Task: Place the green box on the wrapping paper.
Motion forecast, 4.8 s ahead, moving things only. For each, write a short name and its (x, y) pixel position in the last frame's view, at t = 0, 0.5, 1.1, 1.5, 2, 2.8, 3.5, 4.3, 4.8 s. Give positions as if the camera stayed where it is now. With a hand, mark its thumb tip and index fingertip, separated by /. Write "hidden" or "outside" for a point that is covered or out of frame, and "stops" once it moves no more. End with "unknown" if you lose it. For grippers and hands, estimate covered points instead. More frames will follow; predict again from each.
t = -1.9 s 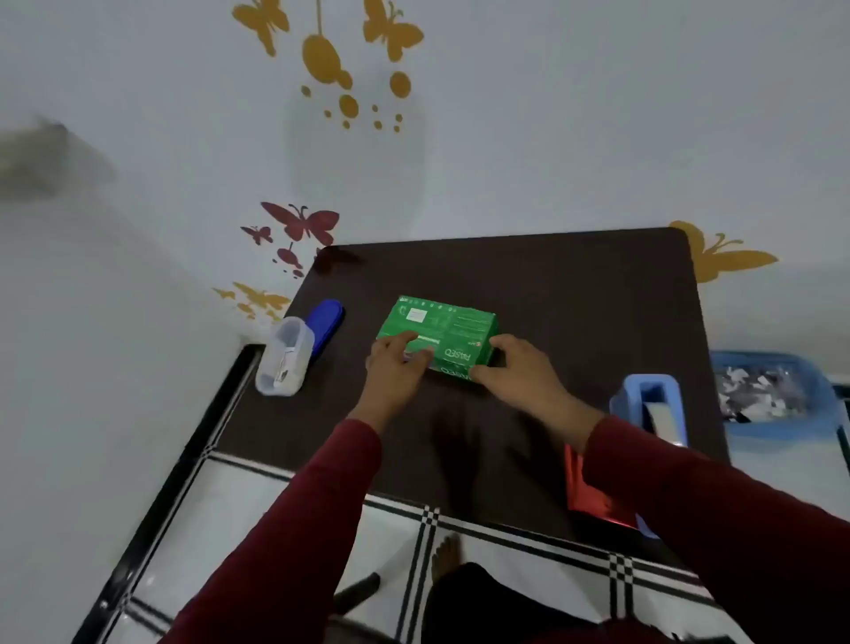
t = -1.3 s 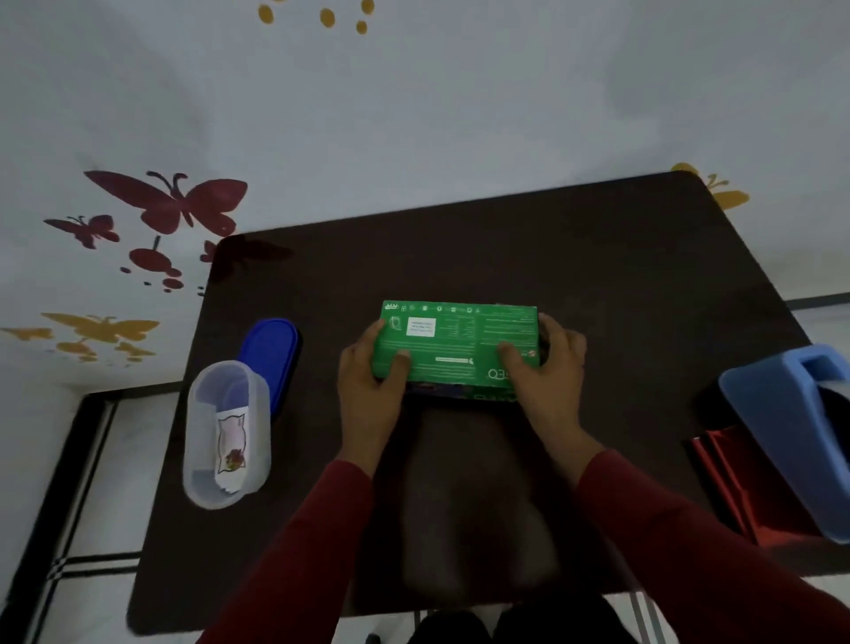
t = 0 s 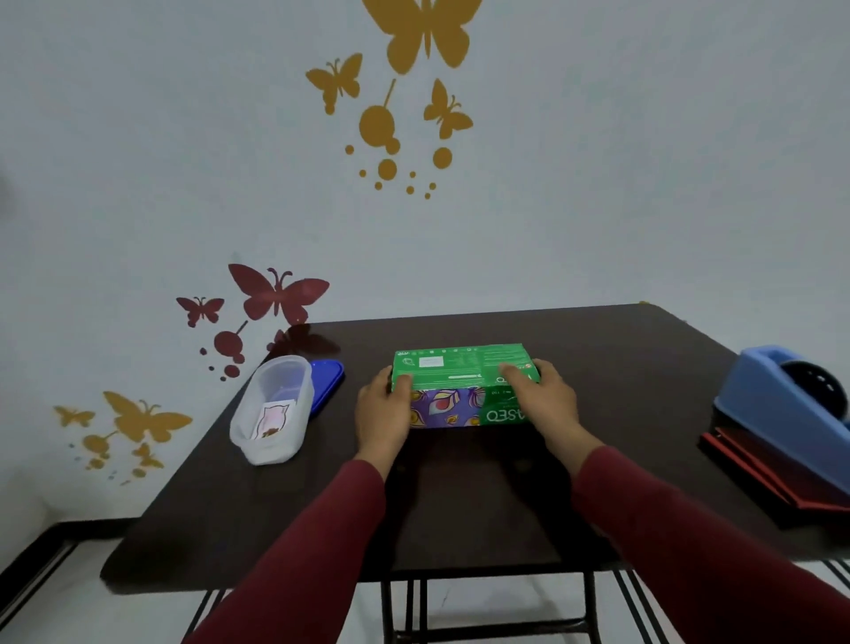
green tissue box: (462, 384) (469, 381) (469, 381) (469, 381) (469, 381) (397, 420) (245, 474) (316, 421) (316, 421)
clear plastic container: (272, 409) (272, 409) (290, 405) (298, 369) (293, 355) stops
blue container lid: (325, 380) (326, 368) (326, 355) (306, 344) (315, 344) (329, 345) stops
blue tape dispenser: (786, 405) (786, 405) (786, 405) (786, 405) (786, 405) (786, 405) (786, 405) (786, 405) (818, 432)
left hand: (404, 371)/(403, 365) (355, 336)/(356, 339) (268, 373)/(272, 381) (279, 338)/(275, 345) (370, 328)/(371, 321) (375, 380)/(357, 413) (208, 429)/(182, 456) (704, 425)/(691, 418) (740, 428)/(732, 430)
right hand: (508, 363)/(521, 363) (392, 351)/(386, 355) (308, 370)/(317, 375) (306, 343)/(304, 343) (353, 328)/(365, 341) (424, 409)/(419, 377) (275, 448)/(278, 443) (753, 416)/(738, 387) (810, 437)/(799, 358)

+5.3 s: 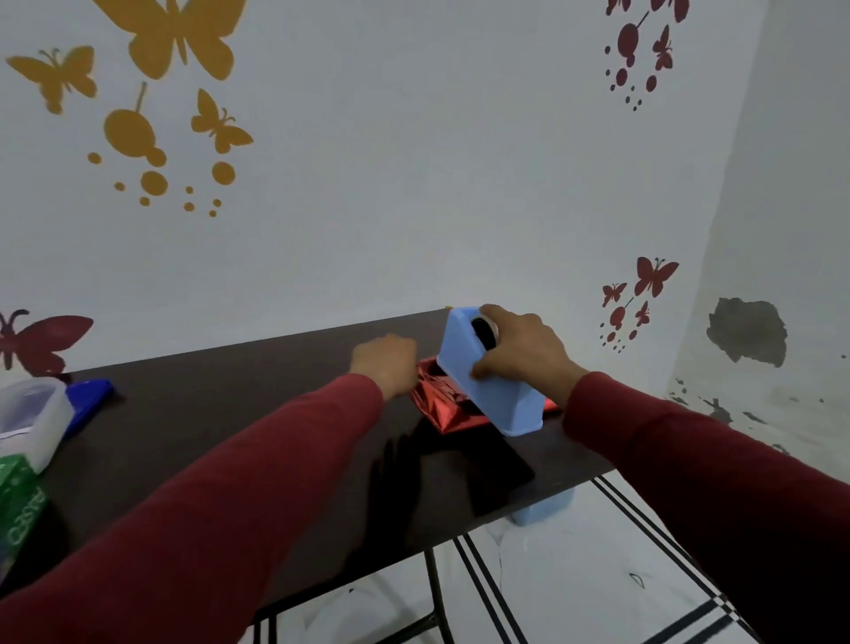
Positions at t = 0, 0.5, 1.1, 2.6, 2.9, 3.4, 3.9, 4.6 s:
blue tape dispenser: (489, 374) (377, 403) (355, 396) stops
red foil wrapping paper: (449, 401) (256, 360) (256, 357) (242, 422) (243, 424) (225, 414) (225, 430) (262, 452)
left hand: (406, 363)/(405, 359) (182, 297)/(185, 302) (246, 277)/(257, 275) (182, 415)/(158, 443) (173, 416)/(158, 420) (183, 392)/(171, 384) (170, 356)/(185, 388) (225, 411)/(195, 402)
right hand: (475, 372)/(482, 319) (371, 399)/(384, 337) (330, 336)/(324, 279) (290, 412)/(282, 403) (271, 409)/(270, 408) (262, 393)/(264, 345) (256, 405)/(230, 395) (264, 507)/(240, 501)

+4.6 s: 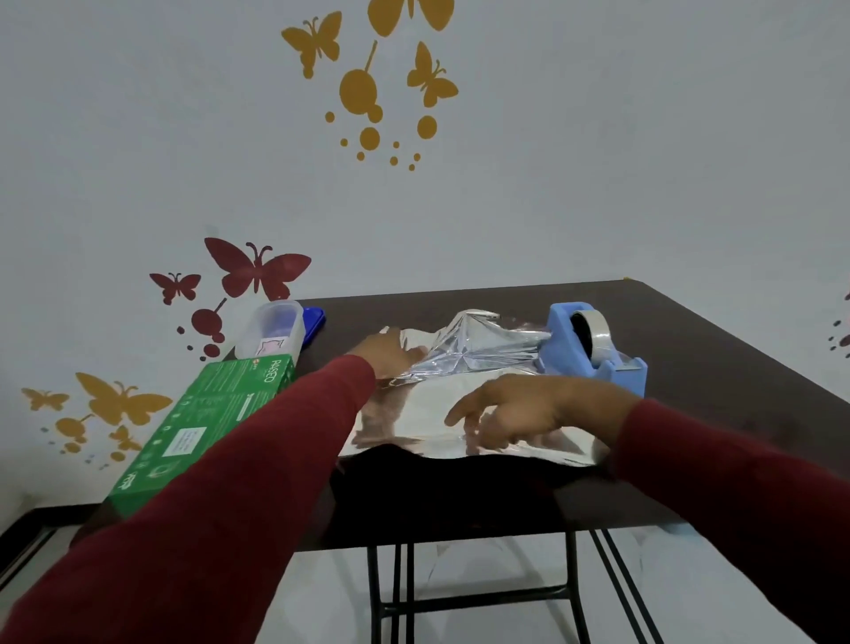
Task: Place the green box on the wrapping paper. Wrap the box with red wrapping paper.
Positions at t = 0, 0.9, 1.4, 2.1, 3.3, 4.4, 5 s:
green tissue box: (206, 425) (206, 425) (206, 425) (206, 425) (388, 339) (445, 384) (445, 384)
red foil wrapping paper: (458, 392) (443, 436) (438, 439) (426, 417) (441, 441) (441, 441) (437, 466)
left hand: (424, 349)/(395, 338) (433, 365)/(420, 346) (438, 361)/(435, 348) (422, 341)/(415, 328) (357, 312)/(326, 316) (378, 322)/(377, 315) (399, 312)/(402, 301)
right hand: (484, 440)/(452, 429) (432, 426)/(437, 389) (432, 410)/(438, 378) (431, 384)/(440, 354) (454, 305)/(453, 315) (477, 318)/(488, 317) (451, 309)/(446, 301)

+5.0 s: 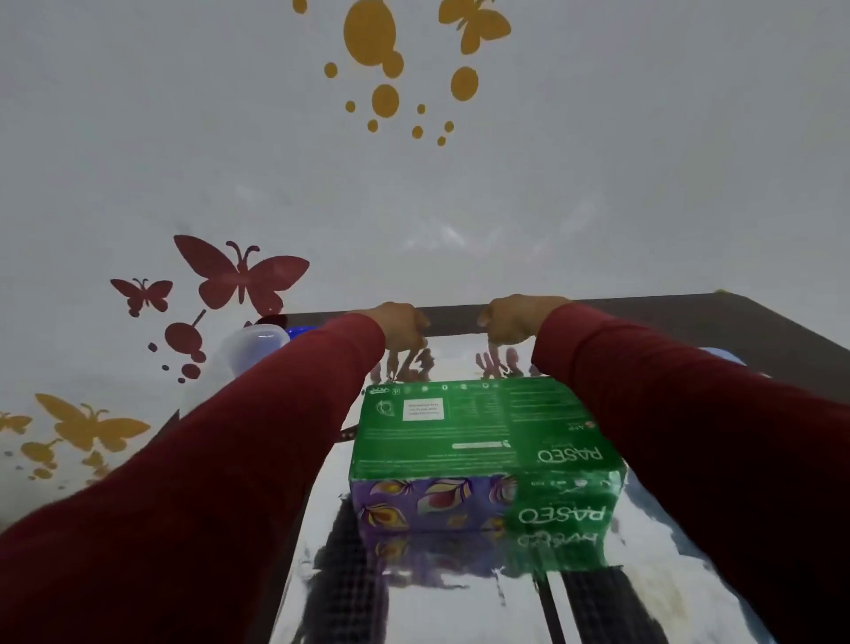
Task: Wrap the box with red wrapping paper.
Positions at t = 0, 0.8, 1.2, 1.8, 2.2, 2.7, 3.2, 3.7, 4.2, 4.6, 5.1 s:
red foil wrapping paper: (478, 584) (495, 599) (518, 637) (485, 483) (489, 493) (514, 475) (536, 472) (540, 464) stops
left hand: (422, 340)/(425, 322) (407, 315)/(426, 293) (410, 448)/(403, 432) (351, 531)/(368, 507) (418, 544)/(408, 528) (528, 491)/(529, 466) (530, 480)/(528, 459) stops
right hand: (494, 339)/(486, 324) (545, 305)/(519, 301) (582, 423)/(552, 417) (587, 515)/(574, 507) (588, 523)/(573, 515) (619, 550)/(597, 551) (838, 494)/(821, 518) (824, 494)/(810, 485) outside outside outside

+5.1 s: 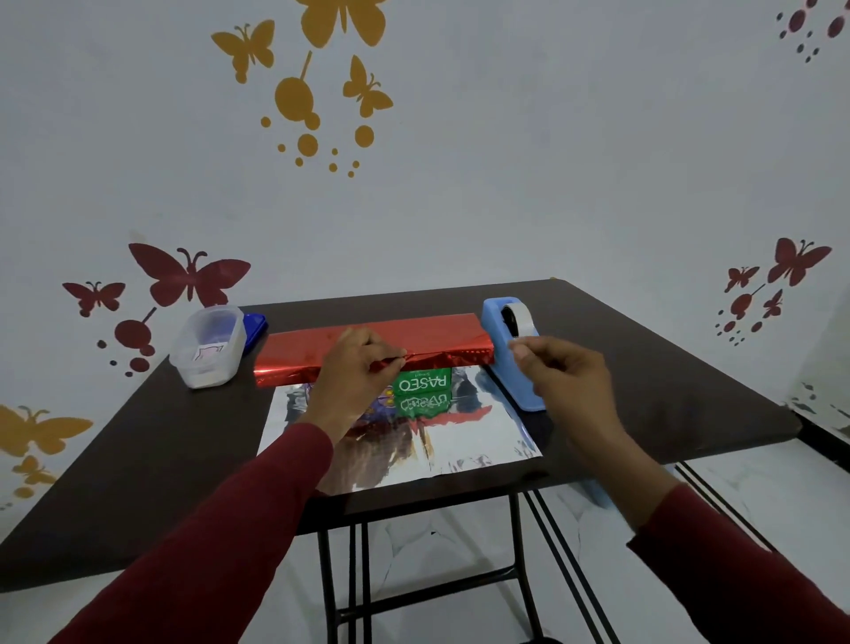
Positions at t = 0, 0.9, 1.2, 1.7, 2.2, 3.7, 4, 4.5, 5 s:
red foil wrapping paper: (402, 345) (378, 344) (378, 342) (378, 338) (377, 336) (395, 338) stops
piece of clear tape: (513, 345) (419, 365) (420, 366) hidden hidden hidden hidden hidden hidden
piece of clear tape: hidden hidden hidden hidden hidden hidden (548, 354) (563, 354) (509, 341)
left hand: (402, 362)/(402, 353) (402, 362)/(402, 351) (402, 362)/(403, 352) (403, 361)/(403, 352) (403, 361)/(403, 350) (496, 356)/(528, 324) (497, 360)/(530, 327) (509, 346)/(528, 327) (502, 339)/(495, 348)
right hand: (516, 349)/(511, 343) (425, 369)/(428, 373) (425, 366)/(429, 379) (430, 380)/(454, 396) (427, 365)/(455, 389) (543, 345)/(543, 354) (542, 359)/(541, 363) (563, 361)/(566, 377) (513, 341)/(510, 343)

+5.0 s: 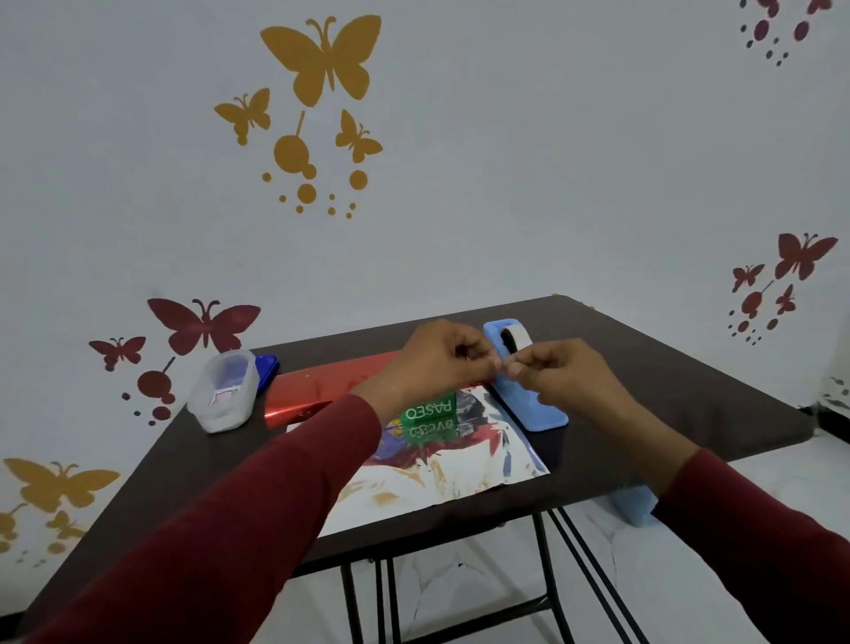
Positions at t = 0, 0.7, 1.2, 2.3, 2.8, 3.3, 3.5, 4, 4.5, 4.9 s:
red foil wrapping paper: (345, 385) (366, 379) (370, 380) (382, 376) (369, 380) stops
piece of clear tape: (502, 364) (382, 394) (381, 404) hidden hidden hidden hidden hidden hidden hidden
piece of clear tape: hidden hidden hidden hidden hidden hidden hidden (547, 375) (557, 380) (520, 372)
left hand: (495, 363)/(488, 372) (343, 385)/(350, 375) (343, 397)/(347, 395) (348, 394)/(355, 382) (486, 382)/(500, 340) (501, 376)/(517, 327) (503, 374)/(522, 334) (511, 391)/(525, 346) (483, 400)/(496, 357) (454, 403)/(465, 364)
right hand: (506, 364)/(503, 366) (391, 404)/(394, 406) (387, 406)/(387, 427) (394, 404)/(419, 424) (543, 350)/(560, 366) (527, 344)/(528, 352) (535, 363)/(540, 372) (543, 380)/(546, 393) (562, 391)/(575, 404) (526, 378)/(517, 374)

